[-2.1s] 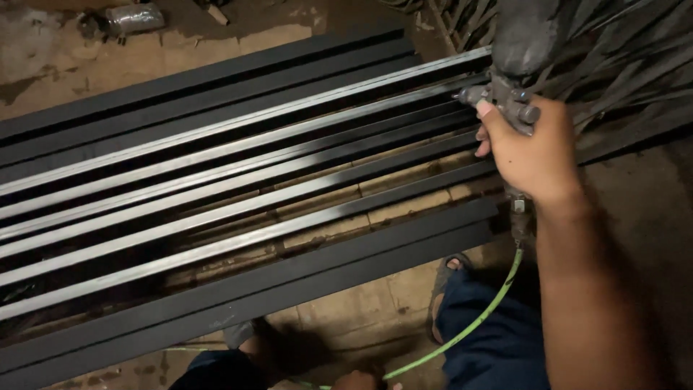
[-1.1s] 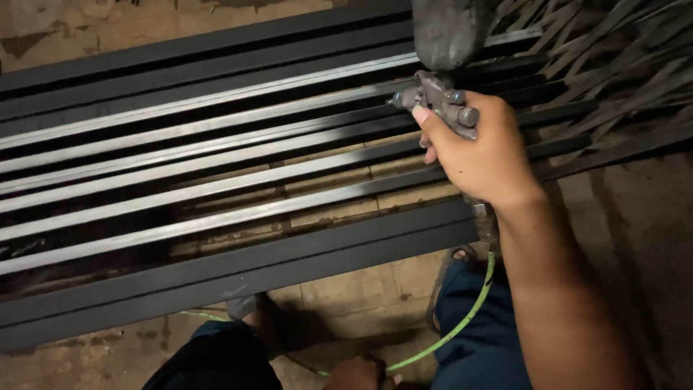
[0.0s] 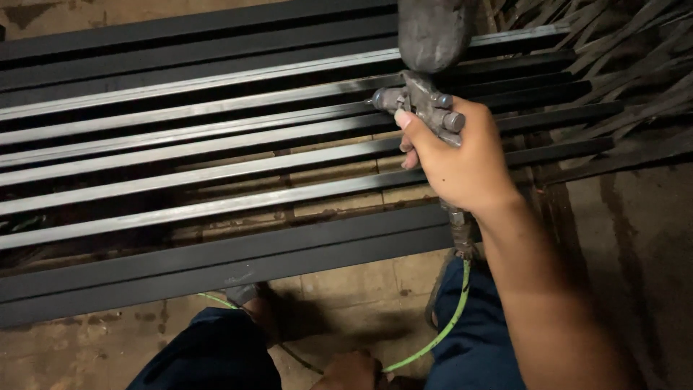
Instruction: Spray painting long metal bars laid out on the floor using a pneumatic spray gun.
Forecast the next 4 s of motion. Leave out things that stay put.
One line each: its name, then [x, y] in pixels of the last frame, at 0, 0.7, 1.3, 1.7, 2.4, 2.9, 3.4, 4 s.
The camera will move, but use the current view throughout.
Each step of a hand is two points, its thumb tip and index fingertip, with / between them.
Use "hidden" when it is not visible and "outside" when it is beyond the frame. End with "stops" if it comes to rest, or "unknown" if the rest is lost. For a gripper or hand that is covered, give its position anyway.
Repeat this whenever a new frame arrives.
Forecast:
gray pneumatic spray gun: [427, 101] [469, 98] [509, 96] [538, 94] [589, 89] [642, 85] [668, 84] [639, 80]
green air hose: [433, 344] [438, 345] [444, 339] [446, 335] [455, 323] [462, 310] [468, 307] [470, 313]
left hand: [395, 381]/[374, 384] [376, 380]/[376, 380] [394, 377]/[379, 376] [375, 380]/[362, 375] [373, 368]/[367, 371] [387, 363]/[375, 356] [392, 350]/[379, 350] [393, 363]/[380, 354]
right hand: [402, 113]/[405, 131] [443, 110]/[446, 136] [480, 104]/[475, 118] [509, 98]/[500, 119] [559, 86]/[547, 104] [608, 85]/[632, 83] [637, 79]/[670, 88] [607, 78]/[616, 94]

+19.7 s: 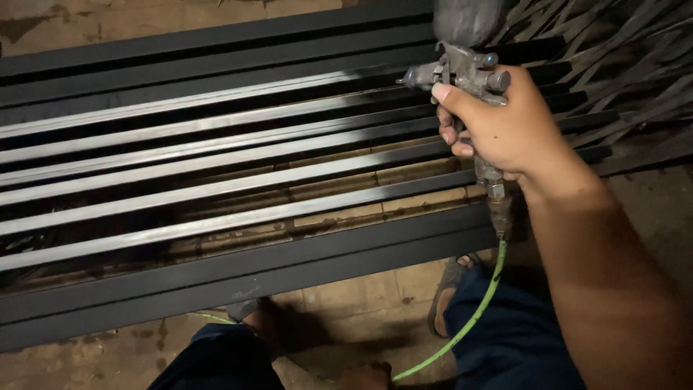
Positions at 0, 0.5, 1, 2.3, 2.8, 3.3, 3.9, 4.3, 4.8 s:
gray pneumatic spray gun: [470, 74] [497, 72] [537, 64] [650, 40] [557, 42] [450, 51] [388, 65] [400, 79] [465, 71]
green air hose: hidden hidden [452, 334] [472, 305] [465, 320] [459, 334] [444, 339] [446, 341] [454, 339]
right hand: [438, 84]/[448, 108] [463, 84]/[473, 105] [504, 71]/[507, 91] [618, 45]/[646, 50] [518, 53]/[525, 67] [423, 66]/[428, 83] [360, 80]/[367, 97] [374, 89]/[382, 113] [436, 81]/[430, 87]

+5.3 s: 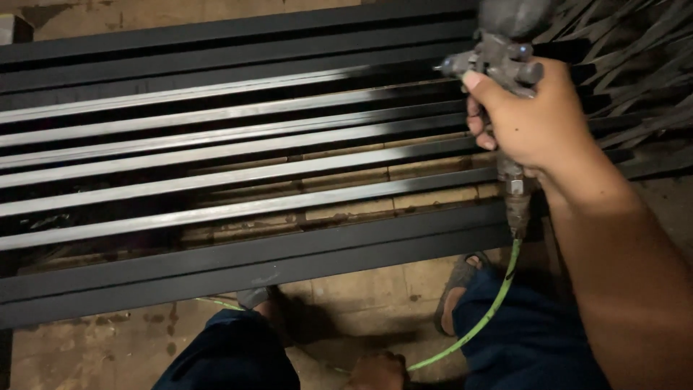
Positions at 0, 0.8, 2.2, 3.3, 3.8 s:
gray pneumatic spray gun: [505, 67] [402, 65] [430, 57] [409, 76] [483, 73]
green air hose: [469, 336] [452, 340] [461, 337] [463, 344] [470, 346]
left hand: [395, 361]/[394, 366] [394, 357]/[392, 361] [398, 361]/[397, 370] [415, 381]/[403, 370] [413, 383]/[403, 372]
right hand: [469, 74]/[471, 92] [373, 73]/[385, 99] [398, 67]/[401, 88] [382, 85]/[384, 102] [451, 78]/[446, 89]

